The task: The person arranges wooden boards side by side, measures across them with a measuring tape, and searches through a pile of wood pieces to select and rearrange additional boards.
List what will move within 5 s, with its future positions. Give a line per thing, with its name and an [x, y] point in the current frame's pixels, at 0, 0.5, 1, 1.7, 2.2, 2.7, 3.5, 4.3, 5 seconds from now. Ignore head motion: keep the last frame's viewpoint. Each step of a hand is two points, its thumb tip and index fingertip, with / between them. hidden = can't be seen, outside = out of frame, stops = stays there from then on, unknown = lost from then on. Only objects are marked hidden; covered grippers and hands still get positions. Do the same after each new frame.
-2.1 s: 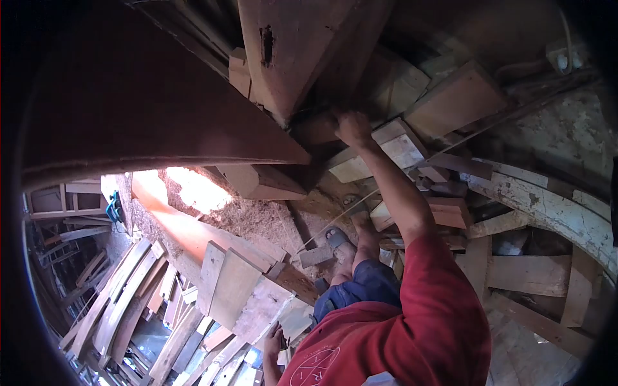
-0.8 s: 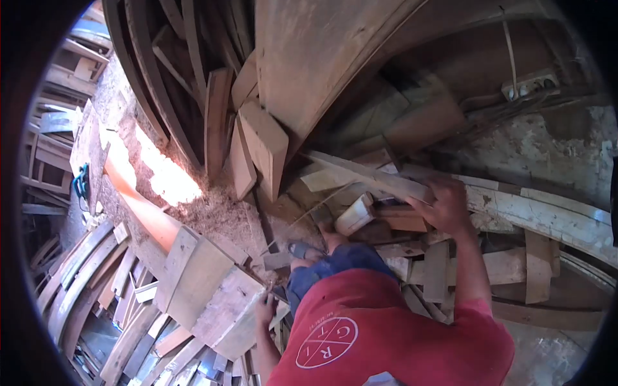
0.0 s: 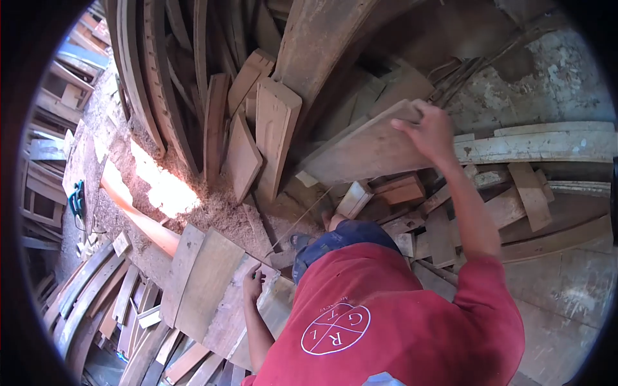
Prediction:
pale wide wooden board: [362, 150] [325, 154] [335, 160] stops
cracked tan wooden board: [338, 101] [338, 101] [338, 101] [346, 98] [345, 98] [344, 102] [364, 85] [444, 61] [390, 241]
green and black tape measure: [259, 277] [266, 311] [259, 298] [279, 301] [282, 299] [287, 296] [283, 286] [294, 228] [283, 267]
left hand: [260, 271]/[260, 264] [266, 301]/[267, 297] [259, 288]/[260, 284] [276, 289]/[275, 284] [281, 288]/[280, 284] [285, 285]/[283, 280] [282, 277]/[281, 272] [294, 221]/[294, 215] [277, 263]/[278, 256]
right hand: [396, 121]/[410, 112] [344, 114]/[353, 109] [375, 104]/[384, 96] [366, 85]/[368, 80] [361, 87]/[364, 80] [357, 81]/[362, 76] [381, 67]/[388, 65] [508, 64]/[515, 73] unknown

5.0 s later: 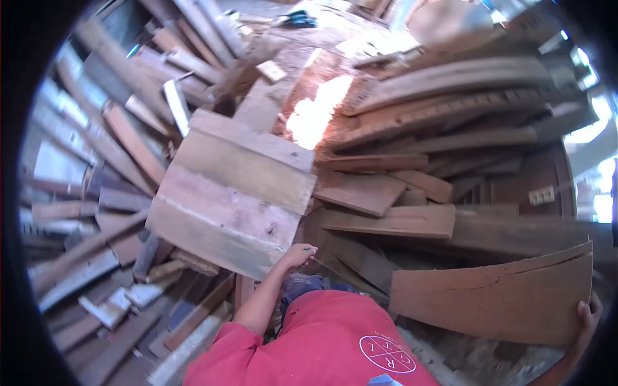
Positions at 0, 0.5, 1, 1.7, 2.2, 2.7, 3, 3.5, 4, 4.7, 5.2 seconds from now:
cracked tan wooden board: [494, 299] [418, 108] [303, 117] [269, 114] stops
green and black tape measure: [307, 257] [249, 248] [230, 323] [259, 329] [273, 336] [250, 324] [237, 286] [238, 306] [233, 325] [215, 232] [213, 244]
left hand: [313, 250]/[316, 250] [250, 247]/[249, 243] [229, 317]/[231, 317] [261, 319]/[261, 320] [273, 329]/[273, 330] [252, 317]/[243, 317] [239, 278]/[222, 278] [240, 300]/[233, 295] [234, 318]/[237, 319] [217, 230]/[215, 232] [217, 241]/[217, 240]

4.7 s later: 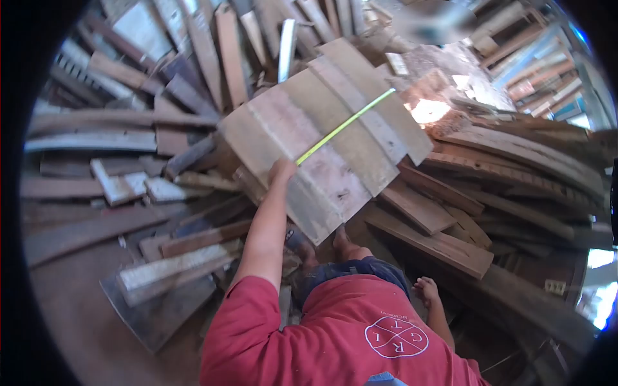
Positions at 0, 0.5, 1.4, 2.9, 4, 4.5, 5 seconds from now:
green and black tape measure: [289, 168] [277, 178] [256, 196] stops
left hand: [292, 167]/[288, 168] [284, 177]/[283, 177] [263, 191]/[263, 194] [260, 194]/[259, 197] stops
right hand: [418, 278]/[420, 276] [398, 264]/[402, 256] [402, 269]/[405, 261] [396, 273]/[399, 268] [397, 267]/[399, 263] [396, 276]/[399, 272] [400, 261]/[401, 259]

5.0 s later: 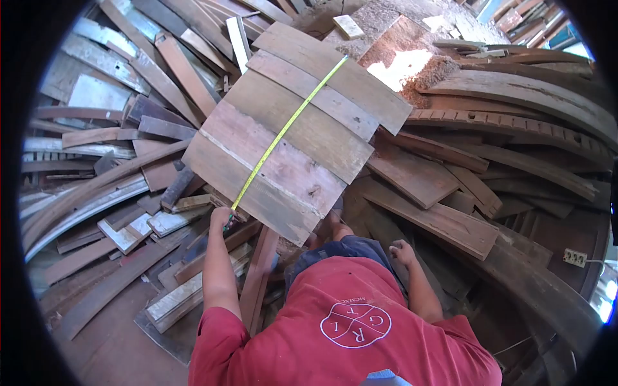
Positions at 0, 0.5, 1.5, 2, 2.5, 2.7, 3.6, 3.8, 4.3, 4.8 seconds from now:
gray wooden board with slots: hidden hidden [454, 277] [454, 277] [454, 274] [450, 274] [477, 301] [487, 321] [451, 340] [450, 334]
green and black tape measure: [229, 220] [245, 211] [246, 212] [231, 203] [230, 201] [242, 200] [270, 194] [280, 196] [294, 201] [295, 206]
left hand: [234, 212]/[233, 217] [250, 201]/[252, 203] [259, 203]/[259, 206] [244, 199]/[242, 201] [249, 194]/[243, 195] [257, 196]/[252, 197] [281, 191]/[278, 192] [290, 192]/[287, 194] [301, 203]/[294, 202] [302, 206]/[299, 206]
right hand: [390, 248]/[393, 244] [385, 219]/[388, 215] [374, 288]/[376, 286] [416, 278]/[414, 280] [459, 290]/[467, 295] [458, 292]/[462, 294] [486, 322]/[492, 322] [496, 341]/[501, 339] [469, 376]/[473, 371] [475, 369]/[478, 364]

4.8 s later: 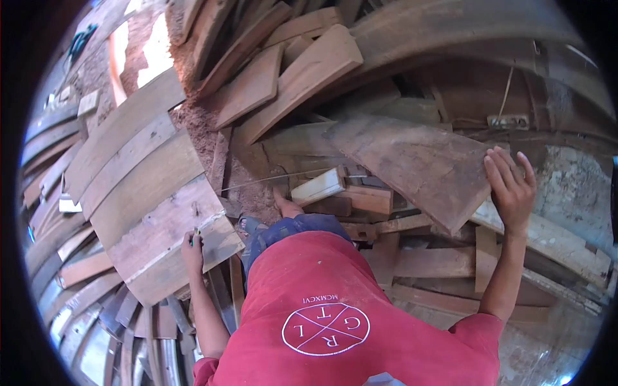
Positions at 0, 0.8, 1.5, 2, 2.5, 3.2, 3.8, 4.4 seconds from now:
gray wooden board with slots: [415, 166] [349, 68] [210, 219] [210, 246] [198, 268] [169, 234] [150, 223] [146, 230]
green and black tape measure: [195, 239] [254, 237] [182, 260] [189, 302] [185, 319] [149, 287] [136, 272] [164, 263]
left hand: [197, 234]/[199, 235] [248, 227]/[257, 218] [161, 261]/[168, 253] [174, 303]/[175, 300] [170, 320]/[173, 317] [134, 284]/[136, 283] [124, 265]/[121, 267] [156, 256]/[150, 263]

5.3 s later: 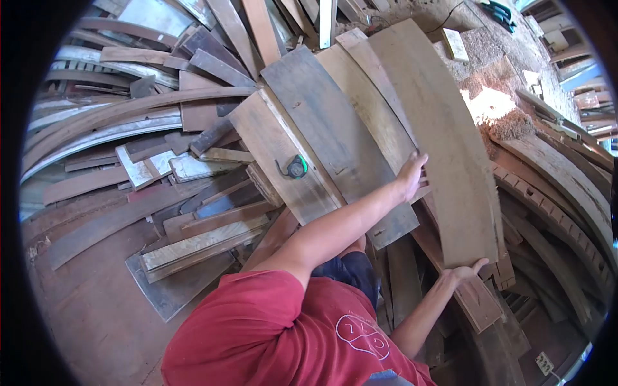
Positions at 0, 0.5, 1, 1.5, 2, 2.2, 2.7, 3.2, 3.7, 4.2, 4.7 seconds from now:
cracked tan wooden board: [446, 145] [348, 152] [337, 146] [336, 143] [351, 150] [352, 161] [385, 220] outside outside outside outside
left hand: [426, 156]/[418, 152] [347, 184]/[332, 170] [333, 164]/[322, 159] [336, 168]/[335, 166] [322, 177]/[322, 176] [327, 180]/[326, 180] [357, 214]/[364, 213] [379, 354]/[386, 353] [347, 264]/[348, 254] [307, 245]/[306, 235] [325, 239]/[323, 229]
right hand: [488, 260]/[481, 245] [419, 240]/[410, 237] [373, 159]/[389, 146] [366, 156]/[379, 143] [413, 225]/[426, 232] [414, 232]/[415, 234] [432, 299]/[428, 299] outside outside outside outside

